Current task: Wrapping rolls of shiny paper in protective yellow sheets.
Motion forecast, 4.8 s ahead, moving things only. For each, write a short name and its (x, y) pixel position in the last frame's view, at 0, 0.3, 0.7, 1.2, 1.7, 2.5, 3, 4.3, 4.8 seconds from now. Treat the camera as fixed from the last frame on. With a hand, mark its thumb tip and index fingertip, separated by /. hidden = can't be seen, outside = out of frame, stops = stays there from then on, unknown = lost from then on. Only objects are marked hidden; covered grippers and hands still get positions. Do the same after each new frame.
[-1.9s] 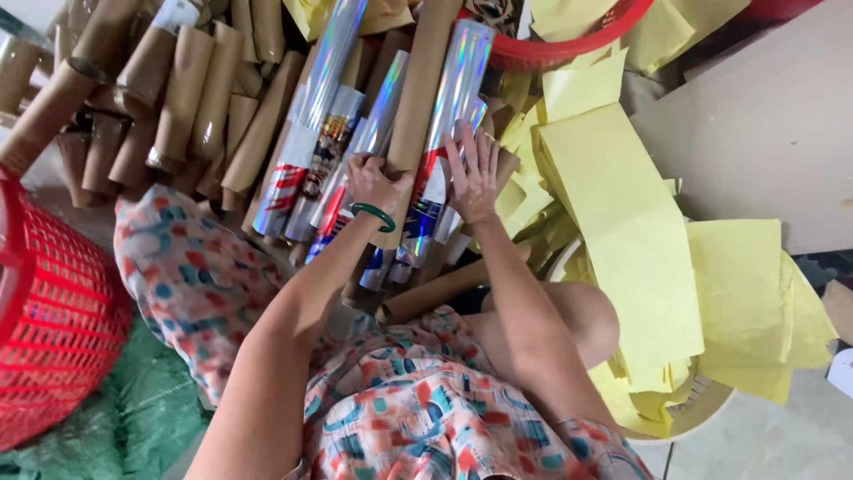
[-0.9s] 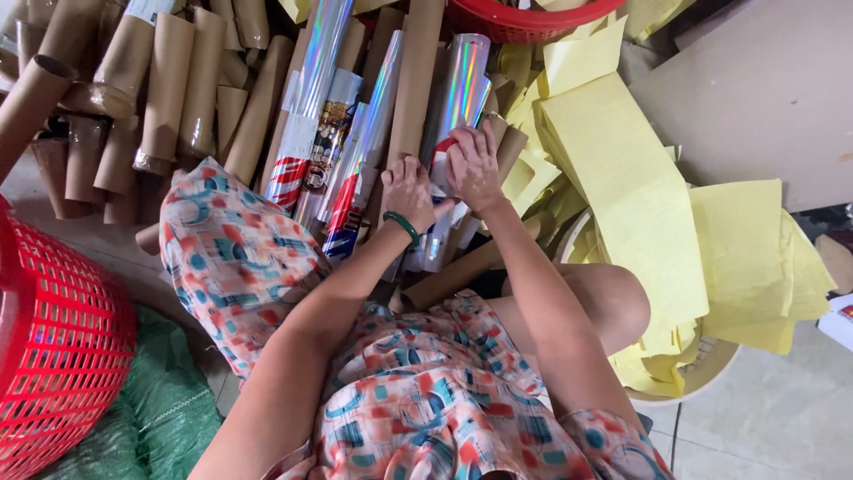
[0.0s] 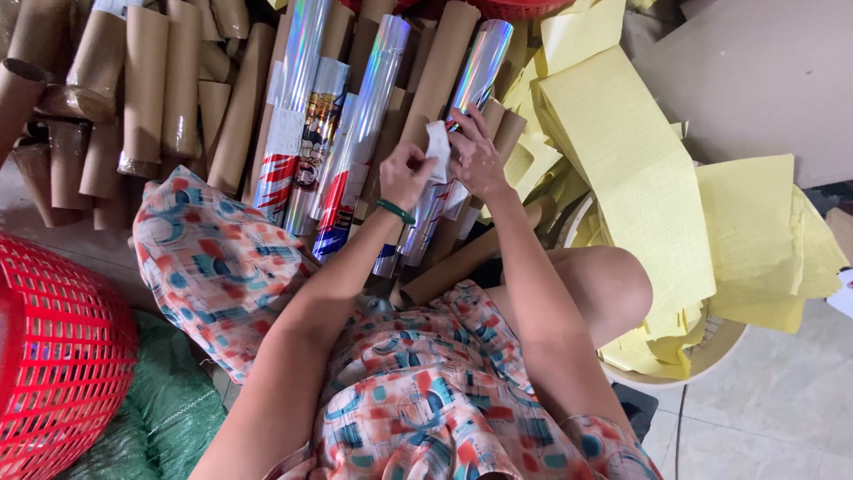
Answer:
holographic roll with red and blue print: (460, 127) (479, 121) stops
long brown cardboard tube: (424, 113) (424, 113) (424, 113) (424, 113) (424, 113) (424, 113) (424, 113) (424, 113) (446, 109)
white shipping label: (437, 149) (433, 107) (448, 94) (452, 81) (455, 86) (504, 74) (430, 61) (447, 119) (442, 126)
left hand: (436, 159)/(420, 157) (410, 123)/(410, 108) (415, 121)/(416, 105) (409, 114)/(412, 96) (410, 115)/(414, 101) (435, 138)/(435, 137) (351, 89)/(353, 90) (429, 179)/(406, 134) (423, 155)/(421, 149)
right hand: (451, 157)/(445, 134) (462, 128)/(456, 124) (458, 133)/(458, 135) (462, 133)/(459, 134) (459, 136)/(456, 137) (452, 135)/(456, 133) (543, 122)/(540, 129) (440, 139)/(457, 127) (440, 129)/(442, 119)

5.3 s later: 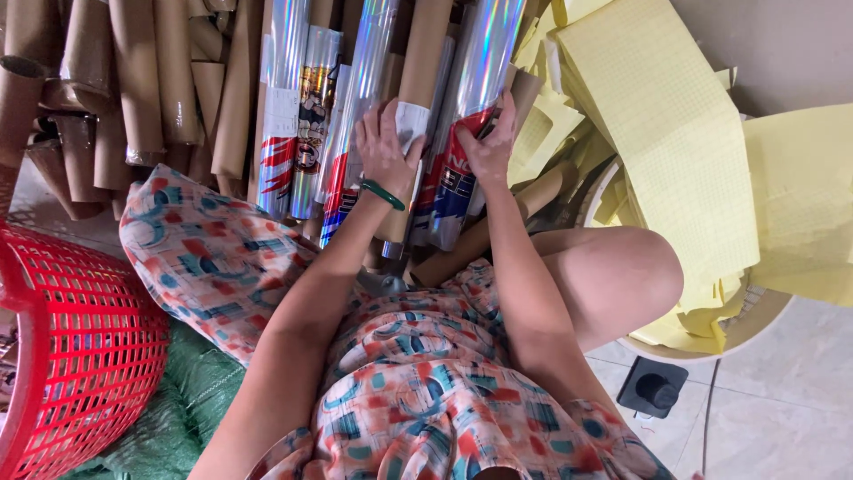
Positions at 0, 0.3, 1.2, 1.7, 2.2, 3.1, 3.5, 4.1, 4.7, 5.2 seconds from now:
holographic roll with red and blue print: (473, 113) (444, 128) (431, 168) (388, 145) (373, 39) (389, 57) (423, 75) (433, 62) (523, 115) (398, 57)
long brown cardboard tube: (414, 107) (412, 148) stops
left hand: (423, 141)/(392, 101) (452, 126)/(448, 104) (440, 156)/(446, 162) (376, 96)/(412, 122) outside outside outside (440, 6)/outside (465, 161)/(446, 133) outside/(376, 23)
right hand: (459, 129)/(510, 84) (454, 131)/(475, 82) (511, 80)/(516, 80) (540, 68)/(546, 71) (439, 209)/(449, 192) (449, 194)/(445, 174) (445, 220)/(450, 182) (479, 171)/(464, 163) (523, 79)/(530, 55) (461, 178)/(464, 174)

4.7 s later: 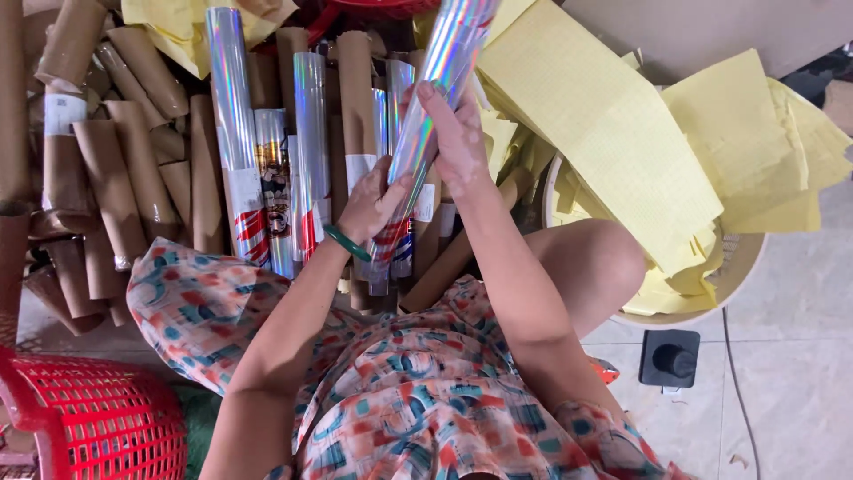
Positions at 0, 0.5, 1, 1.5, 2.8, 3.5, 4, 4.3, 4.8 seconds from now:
holographic roll with red and blue print: (426, 120) (291, 102) (339, 102) (378, 103) outside (91, 185) (339, 224) (321, 228) (302, 251)
yellow wrapping sheet: hidden hidden hidden (482, 147) (388, 112) (329, 96) (369, 241) (367, 239) (364, 262)
yellow paper offcut: hidden hidden hidden hidden hidden hidden (357, 92) (357, 92) (481, 29)
left hand: (407, 177)/(388, 157) (255, 63)/(293, 81) (318, 64)/(343, 79) (410, 131)/(383, 119) (360, 55)/(288, 0) (106, 135)/(30, 109) (326, 247)/(290, 216) (321, 257)/(288, 222) (299, 284)/(261, 239)
right hand: (424, 91)/(429, 68) (396, 191)/(398, 187) (414, 219)/(415, 183) (480, 137)/(498, 121) (417, 72)/outside outside/(468, 7) (442, 110)/(451, 97) (484, 111)/(478, 95) (498, 132)/(489, 106)

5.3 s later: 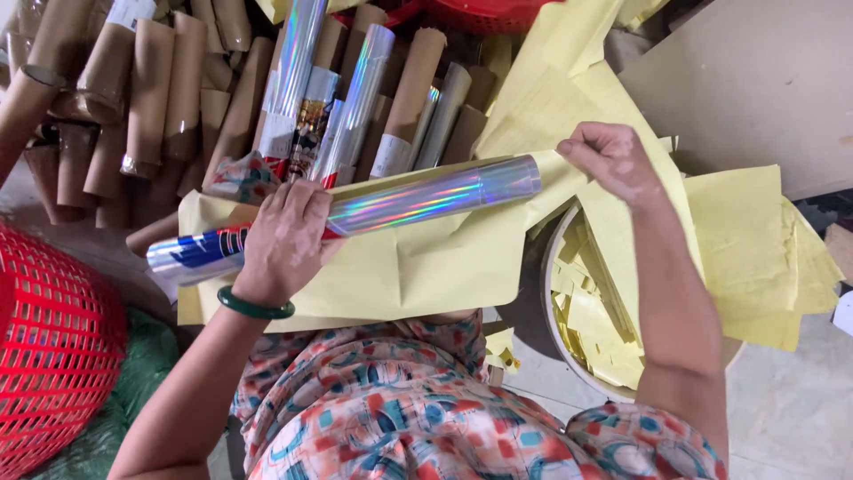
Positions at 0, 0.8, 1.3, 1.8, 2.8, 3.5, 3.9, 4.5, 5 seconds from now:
holographic roll with red and blue print: (349, 213) (319, 199) (319, 201) (387, 246) (385, 272) (366, 241) hidden hidden hidden
yellow wrapping sheet: (380, 253) (385, 223) (371, 223) (403, 204) (414, 236) (385, 209) (375, 212) (399, 202) (394, 210)
yellow paper offcut: (560, 107) (594, 116) (523, 62) stops
left hand: (342, 237)/(328, 198) (311, 222)/(287, 191) (319, 224)/(291, 194) (369, 255)/(362, 219) (367, 288)/(370, 248) (370, 269)/(349, 232) (345, 250)/(335, 210) (334, 247)/(332, 216) (278, 272)/(258, 245)
right hand: (560, 152)/(570, 164) (586, 195)/(588, 192) (539, 176)/(522, 154) (563, 168)/(556, 149) (578, 181)/(577, 160) (429, 236)/(431, 217) (422, 211)/(426, 184) (475, 208)/(445, 172) (451, 229)/(415, 185)

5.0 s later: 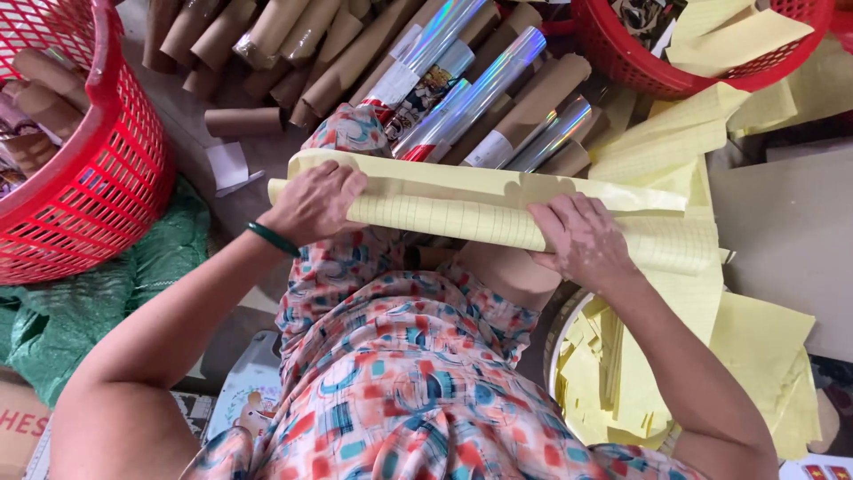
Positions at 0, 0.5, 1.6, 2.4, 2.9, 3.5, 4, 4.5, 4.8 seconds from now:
long brown cardboard tube: (520, 123) (520, 123) (520, 123) (520, 123) (520, 123) (483, 133) (415, 176) (395, 201) (389, 198)
white shipping label: (489, 152) (489, 152) (489, 152) (489, 152) (489, 152) (445, 172) hidden hidden hidden
yellow wrapping sheet: (480, 211) (499, 202) (526, 72) outside (488, 33) (459, 37) (419, 56) (443, 74) (481, 80)
left hand: (364, 215)/(359, 181) (434, 206)/(449, 168) (565, 32)/(561, 19) outside outside outside outside (466, 79)/(465, 38) (475, 132)/(488, 64)
right hand: (542, 258)/(538, 205) (542, 231)/(545, 179) (613, 174)/(657, 97) (568, 134)/(596, 108) (526, 131)/(554, 128) (487, 139)/(521, 115) (403, 214)/(408, 182) (386, 230)/(392, 190) (384, 233)/(389, 194)

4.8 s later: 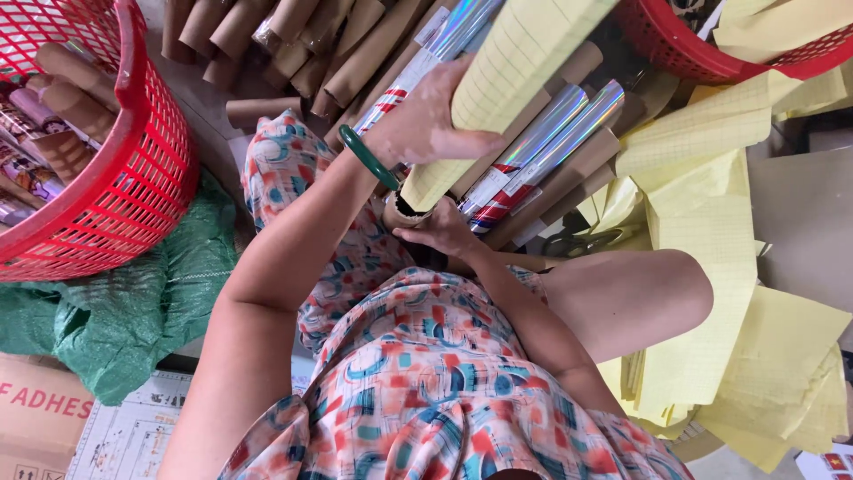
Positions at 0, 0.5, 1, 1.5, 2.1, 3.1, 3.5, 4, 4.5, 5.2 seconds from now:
long brown cardboard tube: (407, 213) (402, 212) (418, 193) (410, 219) (419, 205) (429, 198) (446, 200) (448, 194) (454, 207) (623, 134)
yellow wrapping sheet: (500, 87) (491, 92) (503, 74) (490, 124) (452, 159) (428, 195) (428, 197) (435, 187) (435, 200) hidden
left hand: (494, 143)/(507, 69) (476, 155)/(492, 88) (440, 196)/(435, 138) (438, 234)/(432, 151) (445, 210)/(416, 141) (436, 221)/(423, 173) (433, 219)/(434, 179) (422, 219)/(427, 178) (425, 228)/(427, 200) (478, 164)/(479, 63)
right hand: (397, 237)/(402, 197) (398, 233)/(405, 189) (447, 207)/(449, 142) (437, 213)/(435, 156) (451, 207)/(461, 132) (436, 202)/(437, 188) (440, 200)/(445, 207) (437, 228)/(437, 197) (441, 229)/(440, 211) (619, 64)/(615, 70)

